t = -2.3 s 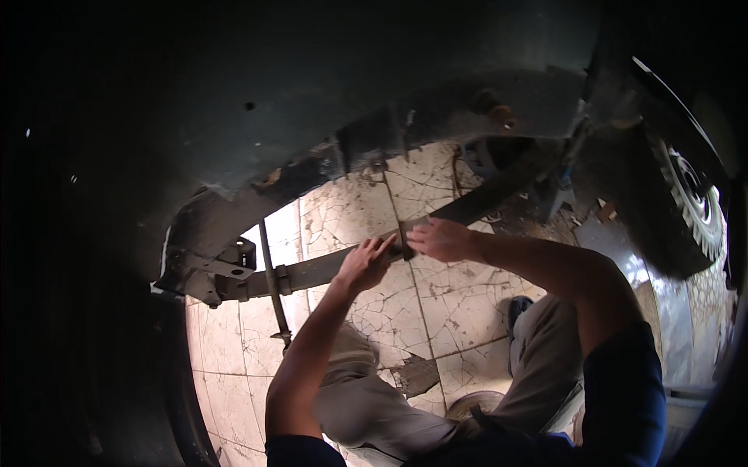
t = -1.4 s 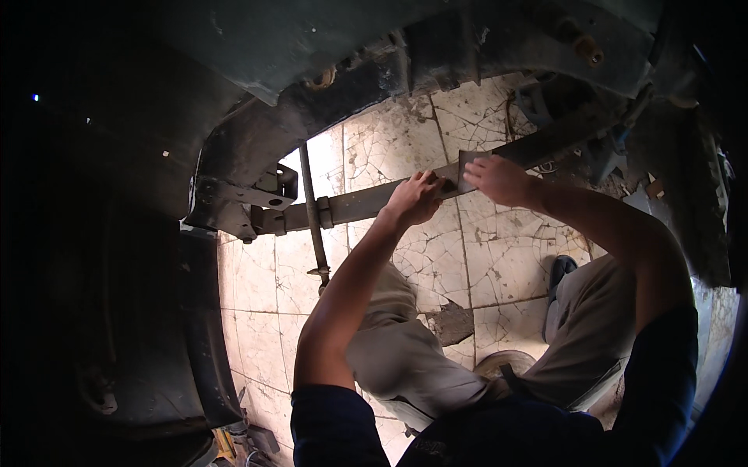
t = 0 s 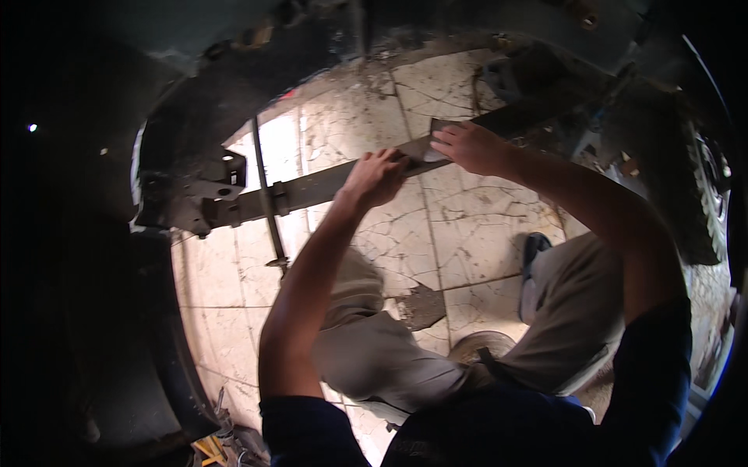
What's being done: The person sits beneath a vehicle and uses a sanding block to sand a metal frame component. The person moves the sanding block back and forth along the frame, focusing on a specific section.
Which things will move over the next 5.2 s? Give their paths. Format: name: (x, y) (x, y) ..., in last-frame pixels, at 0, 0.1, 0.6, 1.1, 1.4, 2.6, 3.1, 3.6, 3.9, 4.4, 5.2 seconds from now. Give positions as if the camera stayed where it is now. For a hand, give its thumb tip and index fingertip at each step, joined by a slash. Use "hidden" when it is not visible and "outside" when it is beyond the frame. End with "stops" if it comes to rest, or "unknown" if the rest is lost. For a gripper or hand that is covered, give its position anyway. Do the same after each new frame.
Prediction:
gray sandpaper piece: (439, 138) (437, 139) (425, 156) (432, 145) (426, 147) (433, 136) (448, 128) (448, 134) (439, 137) stops
left hand: (404, 177)/(408, 161) (398, 180)/(403, 163) (394, 180)/(402, 164) (400, 180)/(406, 160) (397, 183)/(402, 162) (398, 179)/(400, 161) (399, 179)/(401, 160) (396, 178)/(402, 159) (398, 181)/(404, 157) (400, 181)/(403, 160) (383, 176)/(400, 161)
right hand: (450, 159)/(437, 148) (448, 158)/(435, 147) (440, 174)/(425, 164) (442, 160)/(435, 152) (438, 162)/(434, 155) (442, 153)/(430, 142) (455, 145)/(443, 137) (454, 140)/(440, 133) (446, 157)/(429, 146) (439, 155)/(432, 141) (441, 151)/(435, 138)

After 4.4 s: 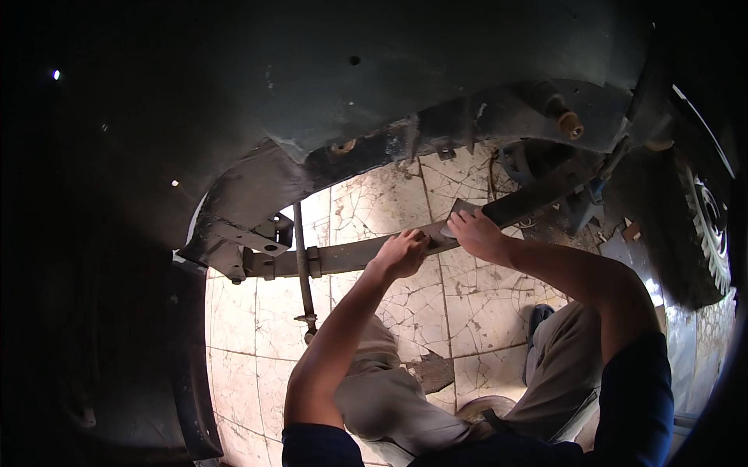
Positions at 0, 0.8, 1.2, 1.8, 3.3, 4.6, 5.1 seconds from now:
left hand: (423, 256)/(427, 238) (408, 251)/(425, 238) (414, 252)/(428, 238) (408, 252)/(425, 238) (421, 251)/(428, 238) stops

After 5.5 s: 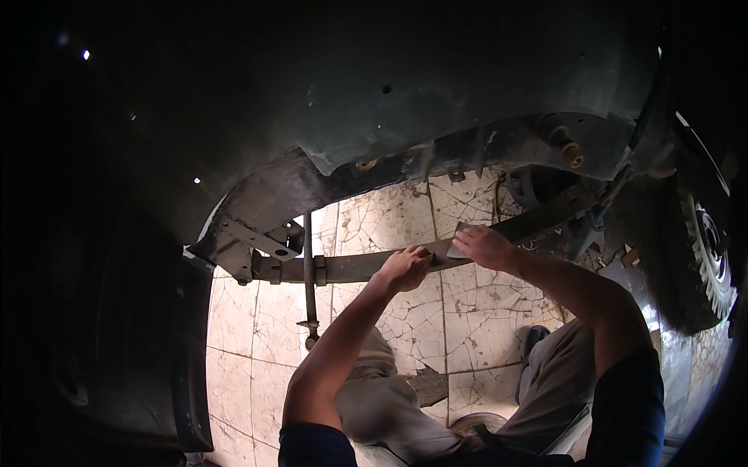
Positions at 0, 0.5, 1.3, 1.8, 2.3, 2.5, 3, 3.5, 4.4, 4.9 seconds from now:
right hand: (469, 252)/(458, 240) (468, 247)/(467, 240) (464, 249)/(454, 238) (461, 250)/(456, 241) (470, 245)/(464, 236) (465, 249)/(460, 240) (474, 245)/(471, 235) (483, 245)/(476, 233) (469, 248)/(463, 237) (468, 254)/(456, 243)

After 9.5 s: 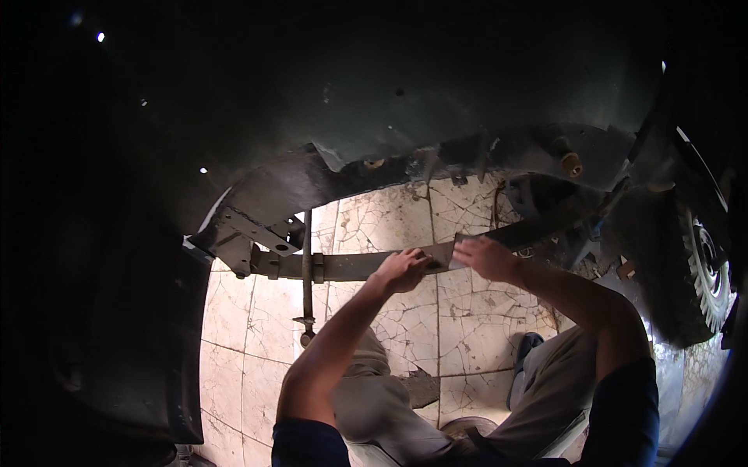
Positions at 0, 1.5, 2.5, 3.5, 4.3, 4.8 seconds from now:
left hand: (422, 275)/(430, 258) (425, 287)/(437, 263) (427, 284)/(436, 257) (416, 274)/(432, 251) (405, 274)/(426, 255) (406, 271)/(426, 254)

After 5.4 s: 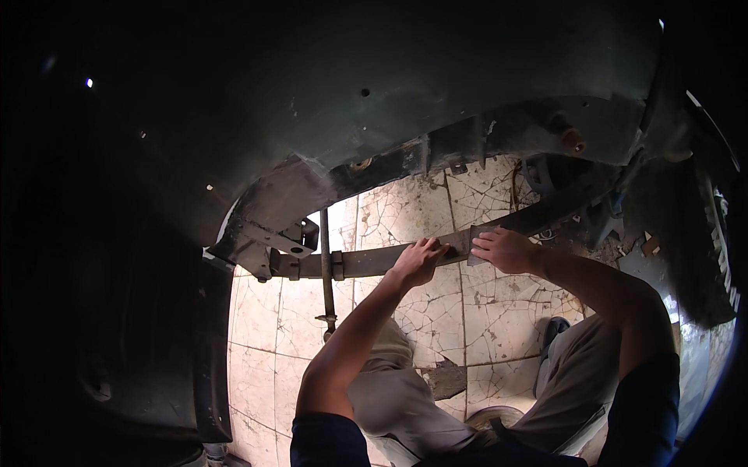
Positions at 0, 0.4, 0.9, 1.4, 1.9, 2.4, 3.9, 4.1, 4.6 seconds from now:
gray sandpaper piece: (479, 244) (476, 242) (478, 241) (482, 233) (477, 242) (487, 230) (483, 234) (474, 247) (482, 236)

